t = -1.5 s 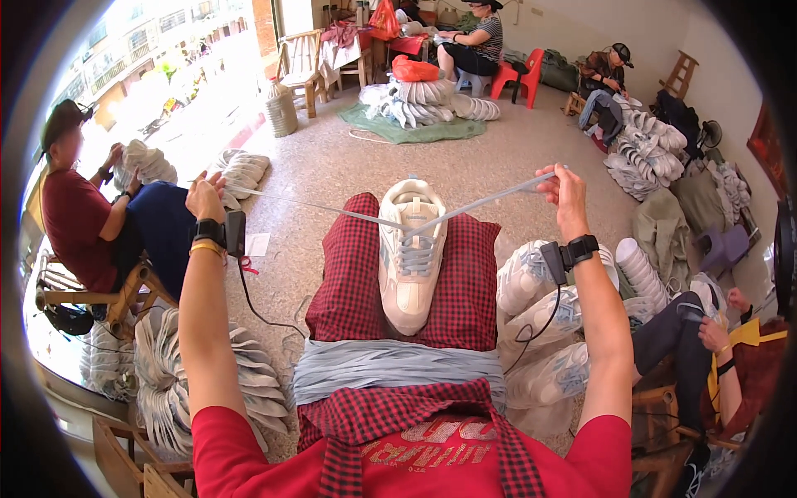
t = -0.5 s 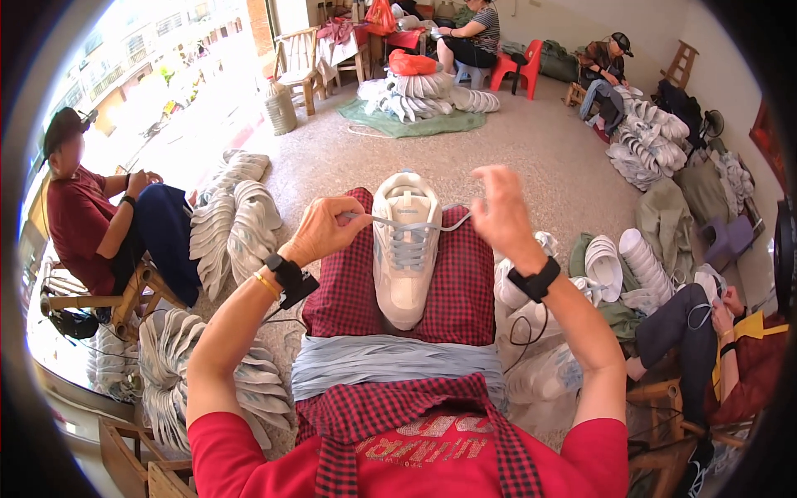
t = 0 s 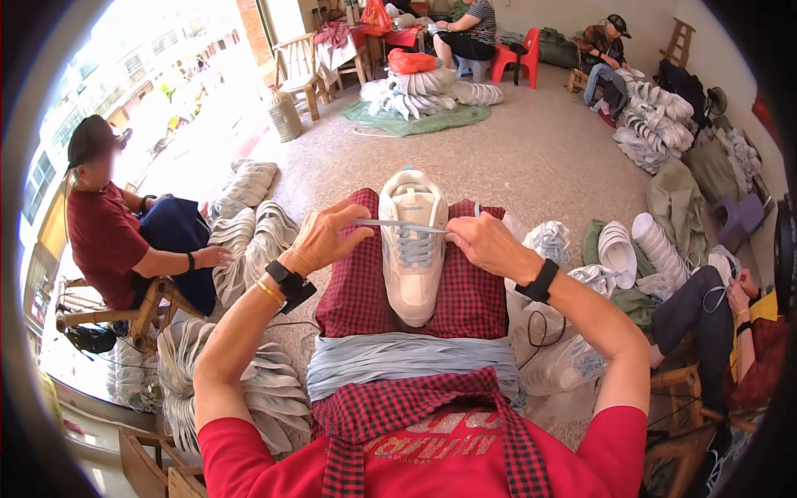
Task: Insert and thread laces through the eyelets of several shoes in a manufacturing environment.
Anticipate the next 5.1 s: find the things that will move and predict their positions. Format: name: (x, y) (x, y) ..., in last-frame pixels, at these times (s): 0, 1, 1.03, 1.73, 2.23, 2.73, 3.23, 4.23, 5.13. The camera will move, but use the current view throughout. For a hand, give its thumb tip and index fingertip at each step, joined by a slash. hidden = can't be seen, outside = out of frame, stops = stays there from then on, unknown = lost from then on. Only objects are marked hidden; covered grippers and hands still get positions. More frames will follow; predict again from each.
left hand: (366, 229)/(363, 218) (149, 232)/(149, 220) (143, 240)/(141, 229) (385, 223)/(387, 217) (380, 227)/(381, 222) (386, 226)/(391, 212) (389, 223)/(396, 218) outside/(411, 8) (270, 164)/(274, 169)
right hand: (452, 236)/(456, 234) (697, 166)/(695, 151) (681, 175)/(679, 160) (441, 220)/(444, 218) (435, 223)/(435, 217) (441, 223)/(431, 208) (442, 220)/(434, 219) outside (482, 197)/(478, 192)

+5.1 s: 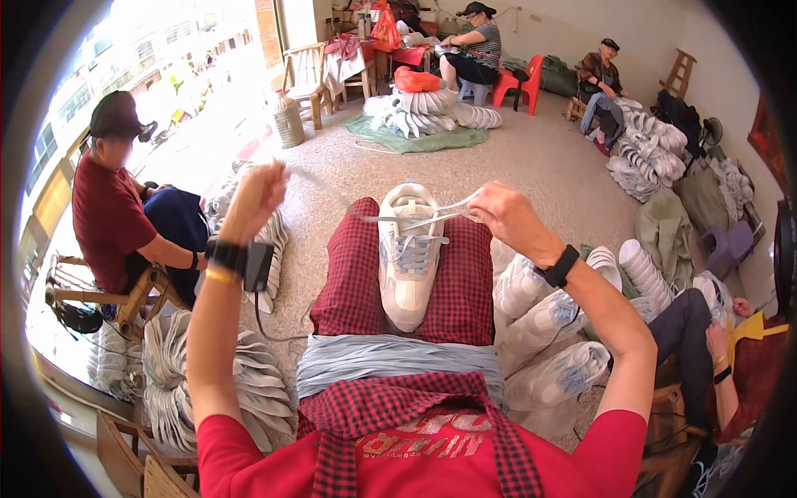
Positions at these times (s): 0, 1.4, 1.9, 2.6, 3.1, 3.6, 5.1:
left hand: (280, 165)/(283, 170) (270, 238)/(272, 233) (371, 212)/(375, 206) (376, 221)/(375, 218) (390, 231)/(393, 223) (390, 227)/(390, 225) (351, 209)/(352, 192)
right hand: (476, 213)/(473, 208) (505, 223)/(502, 219) (438, 225)/(443, 225) (437, 224)/(429, 216) (437, 211)/(429, 207) (408, 223)/(404, 218) (420, 211)/(419, 199)

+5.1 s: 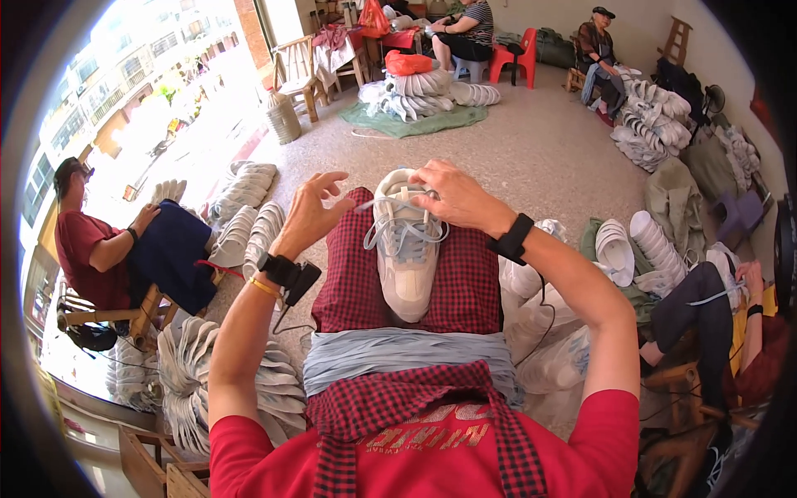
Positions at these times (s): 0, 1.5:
white sneaker upper: (407, 247) (556, 202)
light blue shoelace: (407, 237) (598, 178)
left hand: (346, 200)/(345, 183) (248, 181)/(265, 169)
right hand: (417, 196)/(415, 184) (580, 186)/(565, 176)

